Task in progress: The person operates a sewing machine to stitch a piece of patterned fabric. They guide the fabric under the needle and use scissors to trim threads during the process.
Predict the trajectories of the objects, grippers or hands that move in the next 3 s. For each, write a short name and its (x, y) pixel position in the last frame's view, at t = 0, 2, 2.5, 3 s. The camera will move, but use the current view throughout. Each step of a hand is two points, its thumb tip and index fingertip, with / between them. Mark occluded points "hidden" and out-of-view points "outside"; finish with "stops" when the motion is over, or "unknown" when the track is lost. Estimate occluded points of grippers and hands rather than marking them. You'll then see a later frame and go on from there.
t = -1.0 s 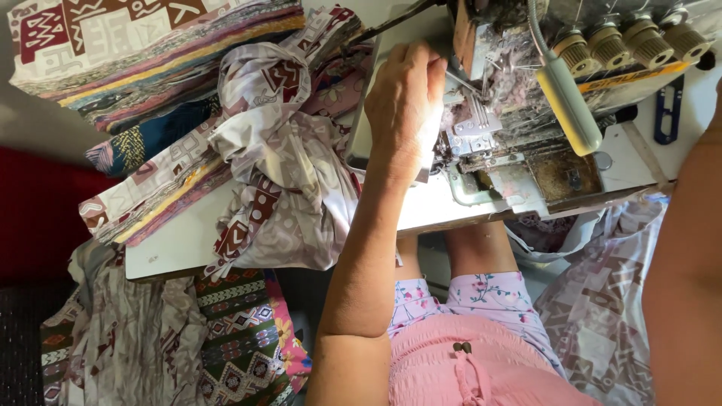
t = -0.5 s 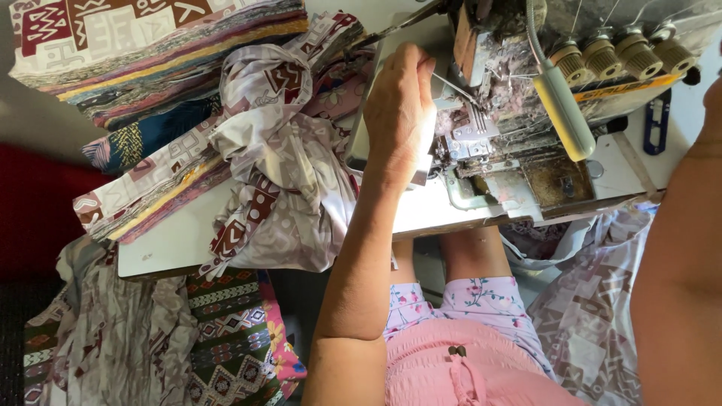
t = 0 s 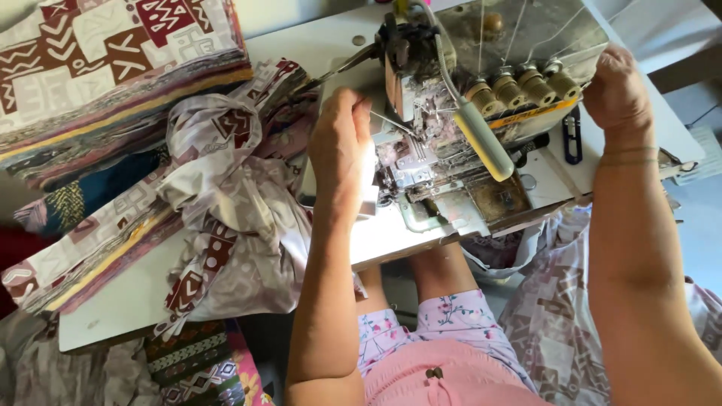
black sewing machine handwheel: (596, 77) hidden (598, 94) (588, 96)
left hand: (364, 105)/(361, 113) (351, 115)/(358, 122) (401, 159)/(405, 140) (380, 143)/(377, 148)

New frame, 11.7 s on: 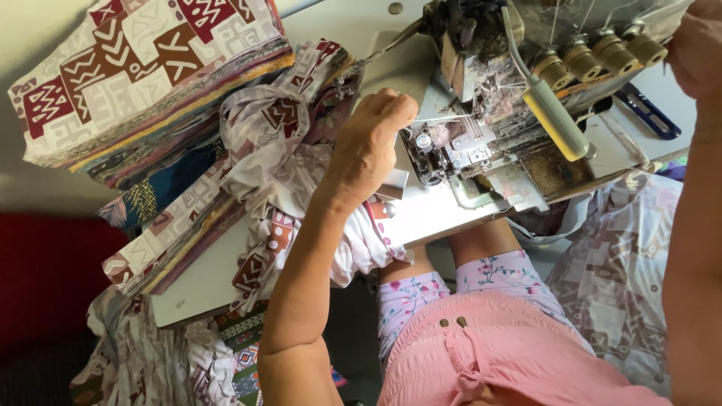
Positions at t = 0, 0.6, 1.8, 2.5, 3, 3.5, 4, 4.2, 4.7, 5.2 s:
metal tweezers: hidden hidden (501, 140) (530, 156) (533, 160) (536, 154) (505, 160) (500, 159) (533, 168) (462, 177)
white sewing thread: (440, 117) (430, 108) hidden (467, 101) (462, 111) (457, 118) (478, 110) (478, 113) (478, 114) (471, 119)
left hand: (394, 113)/(407, 125) (385, 111)/(391, 119) (427, 106)/(437, 96) (426, 94)/(429, 111) (430, 110)/(430, 114) (422, 120)/(422, 127) (463, 119)/(466, 107) (463, 120)/(462, 117) (445, 120)/(445, 129) (447, 107)/(447, 109)

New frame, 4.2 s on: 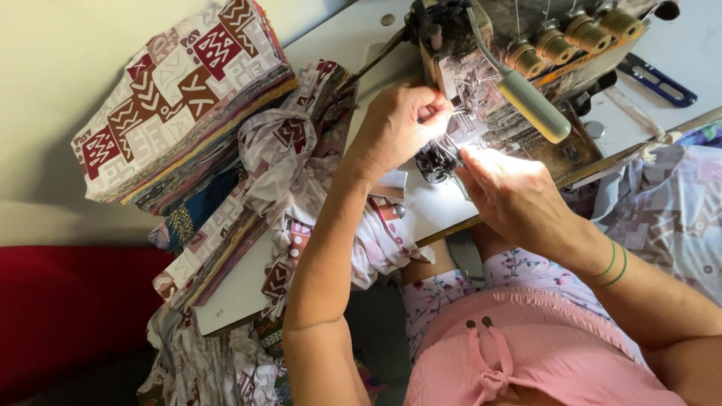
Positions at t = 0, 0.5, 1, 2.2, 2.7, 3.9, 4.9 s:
metal tweezers: (455, 152) (485, 158) (431, 173) (529, 232) (664, 55) outside (630, 88)
blue thread snips: (659, 81) (659, 81) (659, 81) (659, 81) (659, 81) (659, 81) (532, 199)
white sewing thread: (458, 109) (451, 112) (446, 117) (390, 113) (449, 112) (447, 108) (443, 117)
left hand: (444, 118)/(443, 116) (422, 121)/(420, 129) (422, 109)/(422, 111) (318, 114)/(324, 122) (442, 121)/(433, 112) (424, 117)/(425, 120) (419, 123)/(410, 139)
right hand: (469, 168)/(465, 162) (486, 166)/(487, 156) (440, 187)/(441, 180) (561, 235)/(545, 224) (637, 70)/(658, 72) outside (520, 199)/(536, 190)

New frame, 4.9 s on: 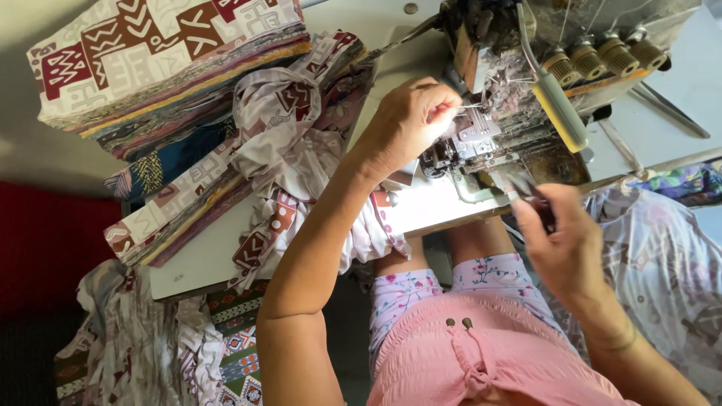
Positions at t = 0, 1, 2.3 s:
blue thread snips: (537, 203) (479, 123) (647, 115)
left hand: (445, 109)/(436, 121) (444, 119)/(434, 128) (466, 107)/(463, 114)
right hand: (524, 202)/(541, 195) (470, 132)/(475, 137) (706, 51)/(677, 47)

